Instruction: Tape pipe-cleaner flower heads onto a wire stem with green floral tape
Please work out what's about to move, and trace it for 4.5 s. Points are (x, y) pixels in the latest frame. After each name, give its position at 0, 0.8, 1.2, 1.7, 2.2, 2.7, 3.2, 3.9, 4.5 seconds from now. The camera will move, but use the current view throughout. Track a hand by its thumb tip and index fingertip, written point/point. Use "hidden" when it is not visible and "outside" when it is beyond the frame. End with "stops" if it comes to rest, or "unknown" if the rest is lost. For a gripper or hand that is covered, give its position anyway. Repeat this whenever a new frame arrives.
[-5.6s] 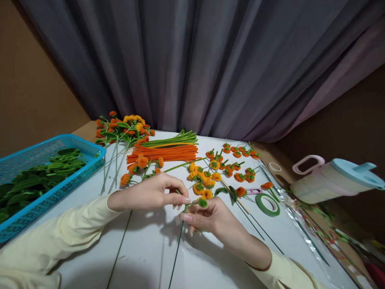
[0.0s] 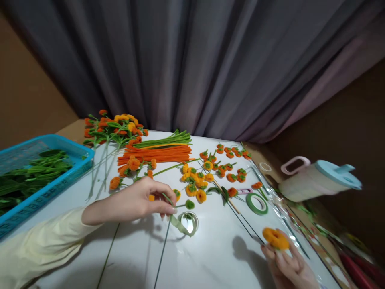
green wire stem with small yellow flower and green bud: (170, 221) (171, 226) (170, 230) (168, 228) (168, 228) (167, 227) (165, 236) (166, 232) (182, 231)
large yellow pipe-cleaner flower head: (276, 238) (271, 236) (279, 239) (234, 199) (179, 200) (179, 194) (177, 194) (180, 196) (188, 188)
left hand: (177, 210)/(172, 212) (178, 210)/(171, 214) (180, 214)/(172, 216) (177, 211)/(172, 216) (174, 214)/(175, 217) (172, 212)/(175, 216) (171, 208)/(172, 211) (175, 204)/(169, 204) (178, 197)/(175, 213)
right hand: (271, 248)/(274, 231) (273, 252)/(276, 239) (280, 255)/(275, 228) (235, 207)/(237, 200) (178, 212)/(187, 199) (174, 234)/(184, 192) (161, 242)/(184, 192) (162, 233)/(183, 192) (179, 217)/(195, 178)

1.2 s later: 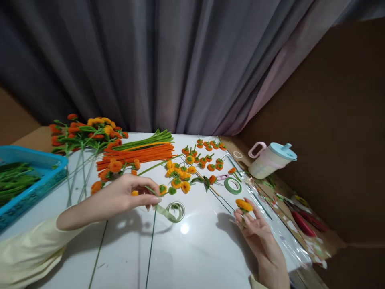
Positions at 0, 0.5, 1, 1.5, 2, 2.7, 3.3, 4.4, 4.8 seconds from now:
green wire stem with small yellow flower and green bud: (155, 214) (153, 211) (152, 211) (152, 210) (150, 218) (151, 214) (165, 211) (164, 220) (164, 220)
large yellow pipe-cleaner flower head: (244, 206) (206, 179) (160, 186) (160, 182) (158, 183) (161, 184) (167, 176) (168, 193) (168, 193)
left hand: (162, 198)/(156, 202) (159, 196)/(156, 201) (157, 199)/(158, 202) (155, 198)/(158, 201) (154, 195)/(155, 197) (157, 191)/(153, 192) (159, 185)/(159, 200) (159, 202)/(159, 207) (160, 201)/(158, 209)
right hand: (244, 216)/(243, 198) (206, 184)/(209, 180) (159, 195)/(168, 185) (156, 212)/(164, 180) (147, 221)/(164, 180) (147, 214)/(164, 181) (161, 200)/(173, 167) (160, 210)/(173, 177) (161, 213)/(165, 212)

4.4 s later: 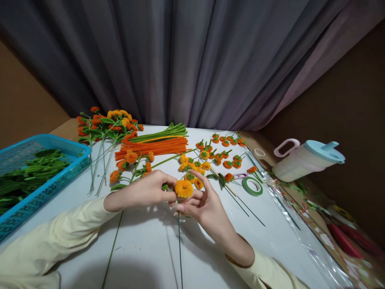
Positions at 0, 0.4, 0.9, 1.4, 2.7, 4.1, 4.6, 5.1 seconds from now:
green wire stem with small yellow flower and green bud: (179, 217) (178, 216) (178, 217) (181, 216) (182, 216) (185, 254) (185, 223) (183, 224)
large yellow pipe-cleaner flower head: (183, 189) (183, 189) (183, 190) (186, 192) (188, 189) (195, 232) (174, 193) (171, 193)
left hand: (174, 197)/(173, 203) (174, 196)/(172, 204) (174, 195)/(174, 204) (178, 194)/(177, 202) (181, 196)/(183, 202) (197, 215)/(185, 231) (178, 171)/(187, 171) (186, 208)/(181, 208)
right hand: (175, 206)/(188, 173) (176, 209)/(180, 209) (172, 211)/(175, 213) (177, 208)/(179, 215) (178, 208)/(188, 216) (171, 224)/(174, 234) (178, 212)/(188, 222) (176, 218)/(176, 224)

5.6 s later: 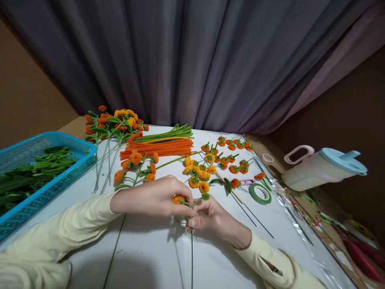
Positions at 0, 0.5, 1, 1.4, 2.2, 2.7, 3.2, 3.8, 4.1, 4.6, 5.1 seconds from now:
green wire stem with small yellow flower and green bud: (192, 230) (192, 231) (191, 230) (187, 232) (186, 232) (186, 228) (187, 226) (187, 226) (186, 226) (187, 223) (188, 223)
large yellow pipe-cleaner flower head: (179, 200) (174, 215) (175, 211) (166, 226) (164, 223) (166, 221) (168, 218) (169, 218) (168, 217) (171, 210) (172, 211)
small yellow pipe-cleaner flower head: (153, 188) (153, 188) (153, 188) hidden hidden hidden hidden hidden hidden (164, 192) (173, 195)
left hand: (195, 216)/(189, 217) (183, 216)/(182, 211) (177, 216)/(175, 226) (191, 207)/(186, 200) (192, 224)/(184, 217) (186, 214)/(181, 218) (187, 209)/(183, 214) (186, 210)/(182, 215) (186, 210)/(185, 213) (181, 168)/(168, 184) (181, 171)/(171, 185)
right hand: (186, 224)/(189, 229) (186, 217)/(197, 230) (186, 215)/(194, 229) (181, 219)/(192, 238) (180, 219)/(182, 241) (183, 221)/(179, 226) (185, 219)/(181, 221) (184, 220)/(180, 220) (184, 219)/(180, 220) (185, 217)/(186, 223) (185, 218)/(185, 222)

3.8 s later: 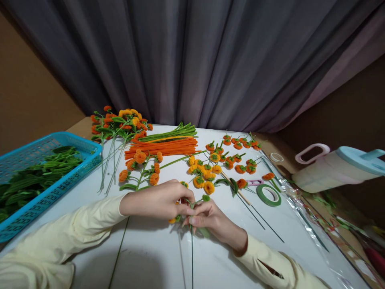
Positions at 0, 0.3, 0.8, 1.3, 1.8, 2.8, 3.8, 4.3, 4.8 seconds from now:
large yellow pipe-cleaner flower head: (173, 220) (172, 219) (175, 212) (176, 212) (176, 212) (177, 211) (179, 217) (179, 211) (180, 206)
small yellow pipe-cleaner flower head: hidden hidden (168, 193) (177, 196) (177, 196) (177, 196) (182, 194) (182, 194) hidden
left hand: (191, 212)/(186, 217) (191, 212)/(189, 215) (185, 168)/(173, 185) (186, 171)/(175, 186) (188, 174)/(177, 187) (189, 175)/(178, 189) (187, 216)/(186, 207) (187, 212)/(185, 218) (188, 209)/(188, 211)
right hand: (189, 222)/(185, 222) (189, 222)/(185, 223) (190, 220)/(191, 225) (190, 221)/(190, 225) (189, 221)/(190, 225) (190, 219)/(192, 226) (191, 220)/(192, 224) stops

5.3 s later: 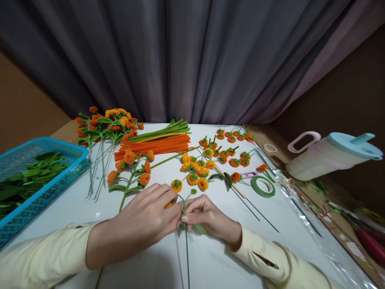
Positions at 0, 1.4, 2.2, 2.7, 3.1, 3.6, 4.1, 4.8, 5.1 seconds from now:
green wire stem with small yellow flower and green bud: (186, 226) (185, 225) (183, 227) (183, 229) (183, 228) (182, 227) (184, 228) (186, 231) (189, 237)
large yellow pipe-cleaner flower head: (170, 206) (167, 214) (165, 219) (163, 221) (165, 220) (165, 219) (165, 219) (169, 218) (172, 219)
left hand: (179, 211)/(178, 213) (190, 189)/(183, 203) (190, 211)/(181, 208) (187, 211)/(180, 210) (186, 209)/(182, 208) (186, 209)/(181, 208) (187, 206)/(182, 209) (189, 214)/(185, 213) (190, 215)/(188, 221)
right hand: (182, 221)/(183, 222) (180, 220)/(183, 224) (178, 219)/(175, 221) (179, 223)/(173, 222) (178, 221)/(177, 223) (179, 222)/(174, 221) (180, 222)/(179, 224) (182, 227)/(183, 227) (187, 232)/(188, 231)

